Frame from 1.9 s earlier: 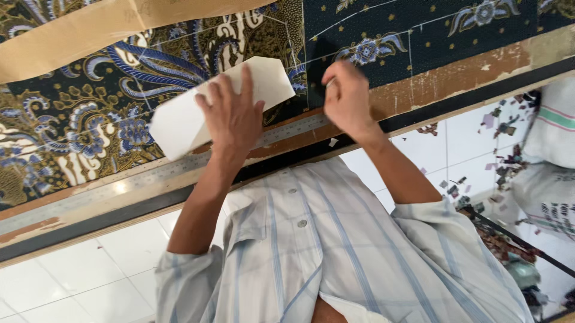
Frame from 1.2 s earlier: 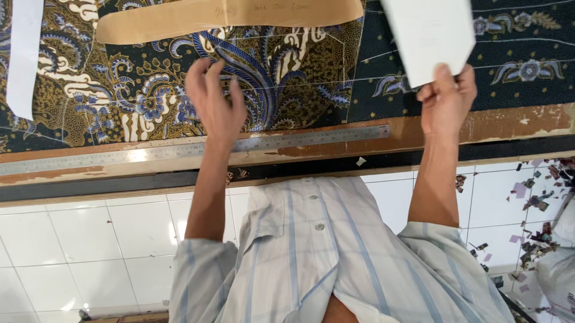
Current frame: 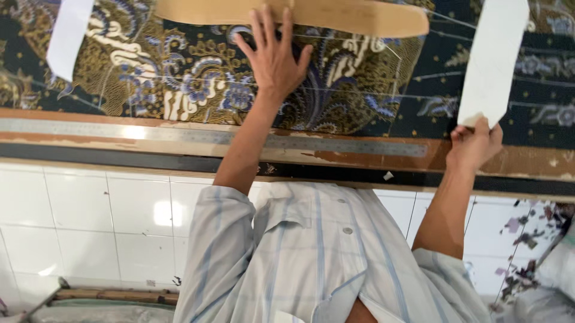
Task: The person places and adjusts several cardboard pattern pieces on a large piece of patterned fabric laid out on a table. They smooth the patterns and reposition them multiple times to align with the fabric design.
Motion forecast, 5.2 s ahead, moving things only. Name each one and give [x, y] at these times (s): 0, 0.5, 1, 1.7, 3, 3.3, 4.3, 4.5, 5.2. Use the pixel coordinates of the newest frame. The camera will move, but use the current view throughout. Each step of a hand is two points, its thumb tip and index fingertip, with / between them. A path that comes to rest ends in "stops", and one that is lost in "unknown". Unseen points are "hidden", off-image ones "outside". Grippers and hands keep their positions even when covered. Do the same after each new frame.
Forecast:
white cuff pattern with clipped corners: [493, 58] [498, 54] [482, 55] stops
long curved brown collar pattern: [292, 11] [288, 7] outside [284, 2] [276, 5] [271, 6] [273, 4] [272, 7] [275, 10]
left hand: [308, 43]/[286, 8] [278, 49]/[258, 15] [280, 42]/[262, 11] [277, 50]/[255, 18] [233, 40]/[215, 11] [234, 44]/[215, 17] [233, 41]/[213, 14] [229, 45]/[208, 17] outside
right hand: [484, 118]/[485, 114] [473, 106]/[485, 91] [373, 49]/[387, 26] [374, 52]/[387, 30] [398, 31]/[417, 18] [394, 31]/[417, 20] [395, 31]/[415, 19] [389, 34]/[405, 23] [390, 35]/[412, 23]

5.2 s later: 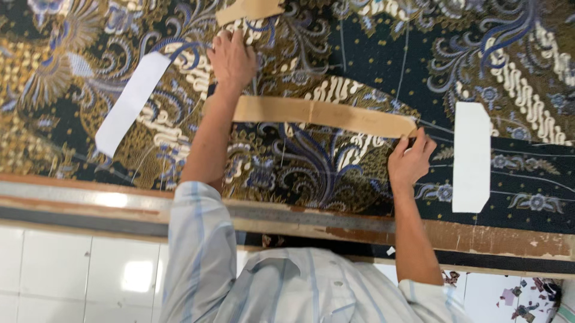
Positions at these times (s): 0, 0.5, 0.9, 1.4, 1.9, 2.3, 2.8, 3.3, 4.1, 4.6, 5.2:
long curved brown collar pattern: [312, 112] [307, 119] [313, 100] stops
tan pattern with U-shaped cutout: hidden outside [270, 77] [395, 117] [455, 125] [458, 127] [427, 119] [393, 147] [364, 125] [365, 132] [395, 149]
tan cardboard strip pattern: hidden hidden hidden hidden outside outside outside outside [495, 56] hidden hidden
angled tan cardboard pattern: [250, 9] [250, 9] [250, 9] [250, 9] [250, 9] outside outside outside [536, 109] [536, 109] hidden
left hand: [248, 49]/[240, 35] [225, 41]/[218, 37] [261, 137]/[256, 133] [288, 83]/[280, 69] outside outside outside outside [439, 167]/[433, 163] [437, 169]/[436, 170] [471, 180]/[470, 175]
right hand: [405, 137]/[421, 130] [408, 138]/[425, 132] [415, 137]/[424, 129] [412, 152]/[413, 147] [455, 141]/[452, 139] [448, 138]/[448, 138] [434, 134]/[434, 134] [445, 170]/[436, 169] [443, 192]/[433, 187] [412, 221]/[406, 223] [418, 233]/[409, 232]

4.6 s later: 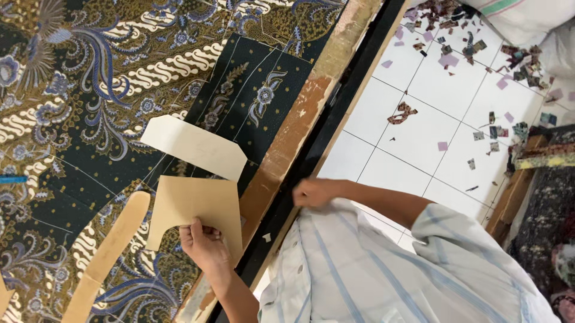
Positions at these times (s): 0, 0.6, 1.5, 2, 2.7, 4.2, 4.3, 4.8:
long curved brown collar pattern: [93, 278] [93, 278] [93, 278] [69, 287] [81, 311] [85, 321] [87, 321] [99, 308]
tan pattern with U-shaped cutout: [199, 205] [238, 164] [233, 67] [151, 97] [163, 155] stops
left hand: [194, 220]/[197, 218] [234, 169]/[232, 163] [158, 193]/[152, 193] [130, 231]/[112, 231] outside [118, 321]/outside outside outside
right hand: [299, 204]/[304, 206] [325, 194]/[325, 197] [231, 82]/[227, 76] [134, 114]/[131, 99] [147, 259]/[148, 255] [133, 278]/[117, 272] [129, 277]/[115, 274] [139, 267]/[128, 262]

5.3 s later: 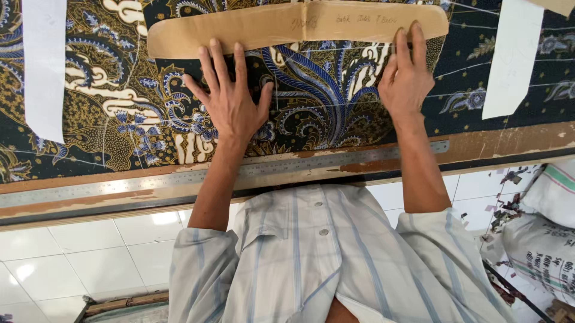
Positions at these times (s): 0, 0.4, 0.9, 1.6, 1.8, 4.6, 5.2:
tan pattern with U-shaped cutout: [559, 5] [559, 5] [559, 5] hidden hidden hidden [209, 48]
left hand: [269, 82]/[238, 45] [268, 83]/[237, 46] [267, 81]/[236, 47] [332, 72]/[316, 30] [333, 72]/[315, 30] [155, 170]/[134, 162] [154, 144]/[130, 133]

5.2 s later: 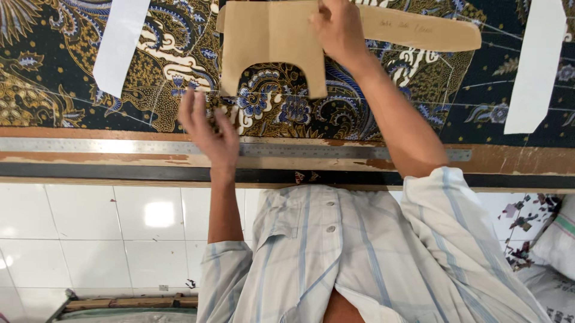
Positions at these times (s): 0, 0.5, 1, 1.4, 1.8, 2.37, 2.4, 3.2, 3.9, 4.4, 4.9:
long curved brown collar pattern: [367, 23] [367, 23] [367, 23] [367, 23] [367, 23] [367, 23] [367, 23] [344, 17] [349, 20] [354, 20] [349, 21]
tan pattern with U-shaped cutout: [271, 38] [269, 37] [256, 36] [251, 43] [255, 46] [263, 36] [264, 35] [290, 23] stops
left hand: [217, 108]/[201, 91] [255, 92]/[232, 64] [257, 101]/[235, 73] [187, 90]/[184, 72] [215, 101]/[208, 81] [225, 96]/[216, 73] [231, 95]/[224, 71] [367, 65]/[359, 30] [369, 64]/[363, 28] [372, 66]/[370, 28] [365, 65]/[361, 34]
right hand: [312, 13]/[320, 14] [292, 118]/[289, 94] [287, 107]/[288, 79] [290, 113]/[288, 88] [285, 125]/[284, 96] [298, 122]/[298, 97] [304, 120]/[305, 96] [466, 38]/[472, 40] [469, 39]/[480, 33] [479, 55]/[478, 48] [440, 66]/[451, 46]

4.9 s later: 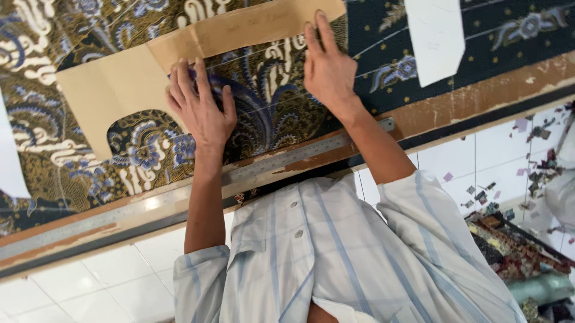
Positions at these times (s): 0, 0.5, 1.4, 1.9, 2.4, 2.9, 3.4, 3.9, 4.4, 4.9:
long curved brown collar pattern: [195, 41] [196, 53] [192, 51] [190, 54] [195, 52] [198, 49] [194, 55] [193, 52] [190, 47] [177, 52]
tan pattern with U-shaped cutout: [117, 90] [87, 123] [60, 147] stops
left hand: [221, 88]/[194, 62] [144, 138]/[117, 125] [226, 89]/[192, 63] [228, 88]/[197, 61] [232, 90]/[202, 57] [233, 89]/[203, 57] [217, 86]/[192, 60] [163, 85]/[148, 58] [167, 86]/[155, 58] [219, 98]/[192, 64]
right hand: [310, 50]/[309, 25] [306, 57]/[304, 36] [309, 58]/[307, 37] [308, 61]/[308, 34] [346, 13]/[348, 15] [342, 13]/[345, 19] [336, 13]/[337, 12] [337, 13]/[336, 12] [340, 10]/[340, 9] [290, 59]/[294, 34]

